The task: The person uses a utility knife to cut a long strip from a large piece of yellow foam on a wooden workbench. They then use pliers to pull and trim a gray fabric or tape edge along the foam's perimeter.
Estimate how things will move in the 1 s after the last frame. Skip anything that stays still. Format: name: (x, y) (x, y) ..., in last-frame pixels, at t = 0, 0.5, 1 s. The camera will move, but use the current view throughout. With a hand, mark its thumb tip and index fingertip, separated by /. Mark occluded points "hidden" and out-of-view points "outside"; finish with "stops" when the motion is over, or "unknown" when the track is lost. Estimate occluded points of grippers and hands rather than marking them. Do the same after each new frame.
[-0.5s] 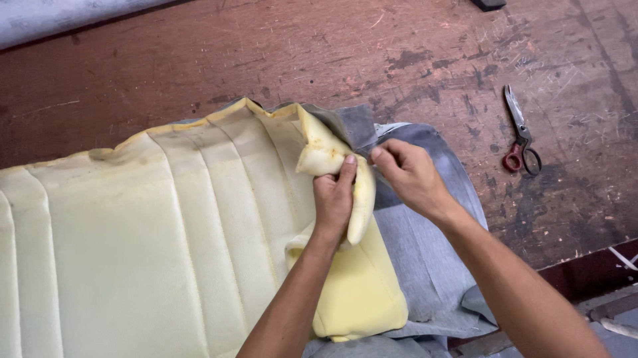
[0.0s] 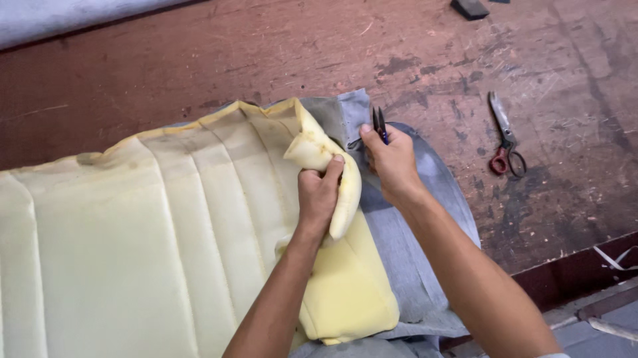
small dark snips with blue handle: (380, 126) (392, 142) hidden
right hand: (363, 126)/(368, 143) (402, 128)/(383, 132) (362, 161)/(358, 166)

